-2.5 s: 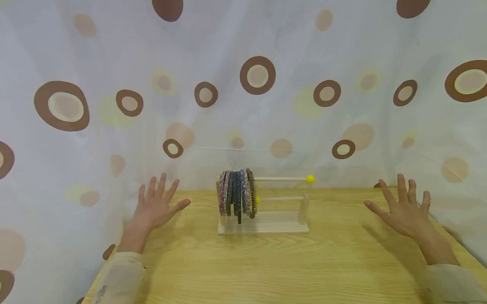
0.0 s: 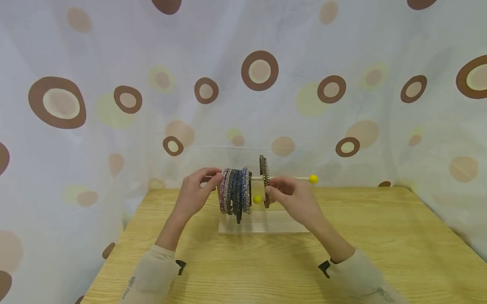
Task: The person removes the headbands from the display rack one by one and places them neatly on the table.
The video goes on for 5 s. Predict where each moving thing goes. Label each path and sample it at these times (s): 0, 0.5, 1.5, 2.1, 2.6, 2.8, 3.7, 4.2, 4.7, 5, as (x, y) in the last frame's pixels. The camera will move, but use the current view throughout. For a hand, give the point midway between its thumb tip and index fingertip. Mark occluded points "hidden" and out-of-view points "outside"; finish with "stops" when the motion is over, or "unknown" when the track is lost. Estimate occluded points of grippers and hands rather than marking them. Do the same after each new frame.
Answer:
brown-gold rhinestone headband: (265, 174) (273, 175) (352, 159) (395, 184) (395, 181) (403, 175) (408, 181) (401, 192) stops
right hand: (271, 186) (282, 183) (354, 172) (382, 186) (386, 187) (393, 181) (393, 187) (395, 185) (371, 162) (327, 175)

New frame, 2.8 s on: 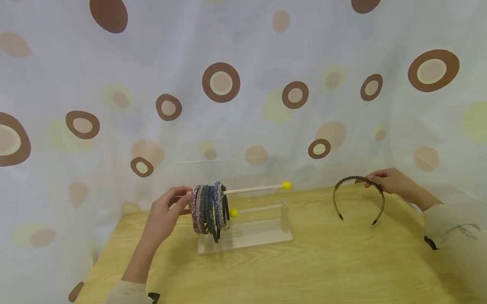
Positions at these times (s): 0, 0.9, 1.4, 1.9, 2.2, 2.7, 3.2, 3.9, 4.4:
brown-gold rhinestone headband: (358, 179) (363, 184) (350, 202) stops
silver rhinestone headband: (224, 203) (224, 203) (224, 203) (224, 203) (224, 203) (224, 203) (222, 201) (227, 201) (233, 186)
right hand: (366, 178) (368, 182) (368, 182) (340, 163) (295, 182) (248, 199) (226, 211) (230, 206) (238, 196)

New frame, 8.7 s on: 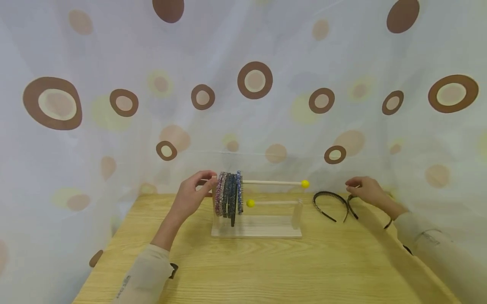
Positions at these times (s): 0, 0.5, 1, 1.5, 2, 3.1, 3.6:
blue rhinestone headband: (240, 191) (240, 191) (240, 191) (240, 191) (241, 191) (258, 170) (283, 168)
right hand: (346, 185) (317, 166) (268, 187) (249, 201) (246, 208) (270, 192) (294, 184)

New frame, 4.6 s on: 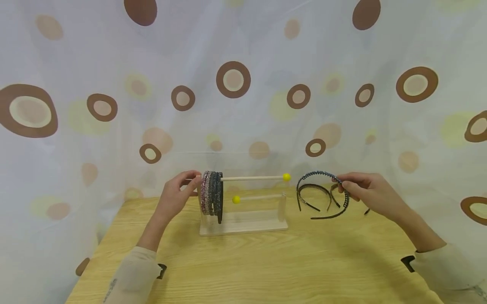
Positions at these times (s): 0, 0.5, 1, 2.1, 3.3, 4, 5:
blue rhinestone headband: (326, 174) (352, 194) hidden (374, 205) (368, 203) (374, 207) (374, 207)
right hand: (340, 180) (359, 196) unknown

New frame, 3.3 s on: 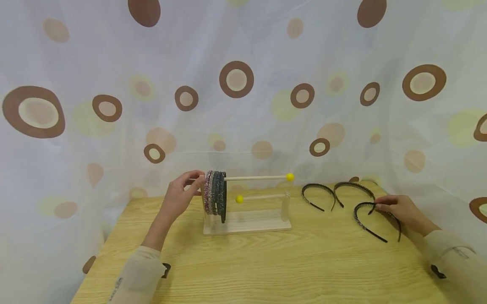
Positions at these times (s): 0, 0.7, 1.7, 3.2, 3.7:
dark gray toothed headband: (223, 194) (223, 194) (223, 194) (233, 185) (243, 170)
right hand: (374, 200) (376, 193) (265, 179) (238, 186) (248, 180)

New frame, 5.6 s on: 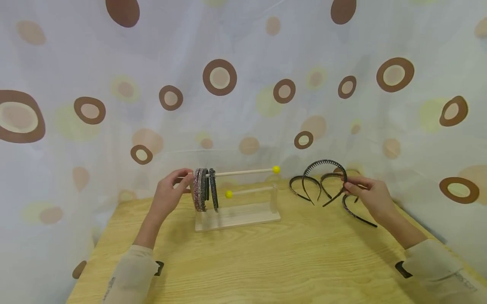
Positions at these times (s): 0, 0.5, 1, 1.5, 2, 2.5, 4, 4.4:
dark gray toothed headband: (328, 162) (327, 184) (321, 194) (323, 200) stops
dark green rhinestone headband: (213, 188) (213, 188) (213, 188) (213, 188) (213, 188) (213, 188) (196, 180) (198, 179)
wooden display rack with yellow knobs: (237, 213) (237, 213) (237, 213) (237, 213) (237, 213) (237, 213) (218, 206) (216, 208)
left hand: (201, 173) (201, 173) (201, 172) (201, 173) (200, 173) (200, 172) (186, 170) (182, 170)
right hand: (345, 180) (344, 194) (339, 199) (337, 202) (334, 199) (302, 182) (201, 198) (207, 193)

